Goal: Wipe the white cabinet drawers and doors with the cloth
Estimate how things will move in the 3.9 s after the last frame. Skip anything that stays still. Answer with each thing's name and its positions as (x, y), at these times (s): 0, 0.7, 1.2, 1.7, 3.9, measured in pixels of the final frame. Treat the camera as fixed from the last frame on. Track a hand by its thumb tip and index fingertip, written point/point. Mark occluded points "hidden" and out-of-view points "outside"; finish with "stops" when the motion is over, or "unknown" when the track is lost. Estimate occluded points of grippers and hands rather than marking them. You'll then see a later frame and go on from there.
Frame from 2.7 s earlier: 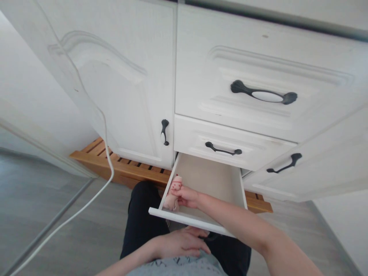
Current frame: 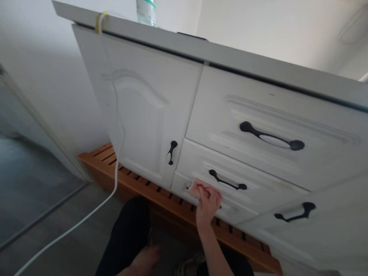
pink and white cloth: (197, 188) (177, 185) (237, 225) (174, 183) (220, 222)
right hand: (204, 195)/(199, 188) (179, 188)/(177, 186) (247, 233)/(239, 220) (181, 189)/(175, 181) (228, 233)/(223, 218)

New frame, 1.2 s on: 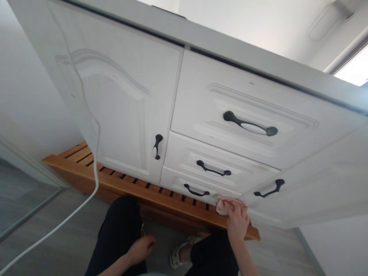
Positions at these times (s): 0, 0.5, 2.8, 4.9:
pink and white cloth: (223, 206) (163, 177) (208, 207) (190, 235)
left hand: (150, 247)/(155, 249) (149, 249)/(154, 249) (148, 254)/(151, 256) (187, 219)/(189, 219)
right hand: (232, 212)/(225, 202) (170, 182)/(163, 175) (216, 215)/(211, 203) (197, 233)/(196, 234)

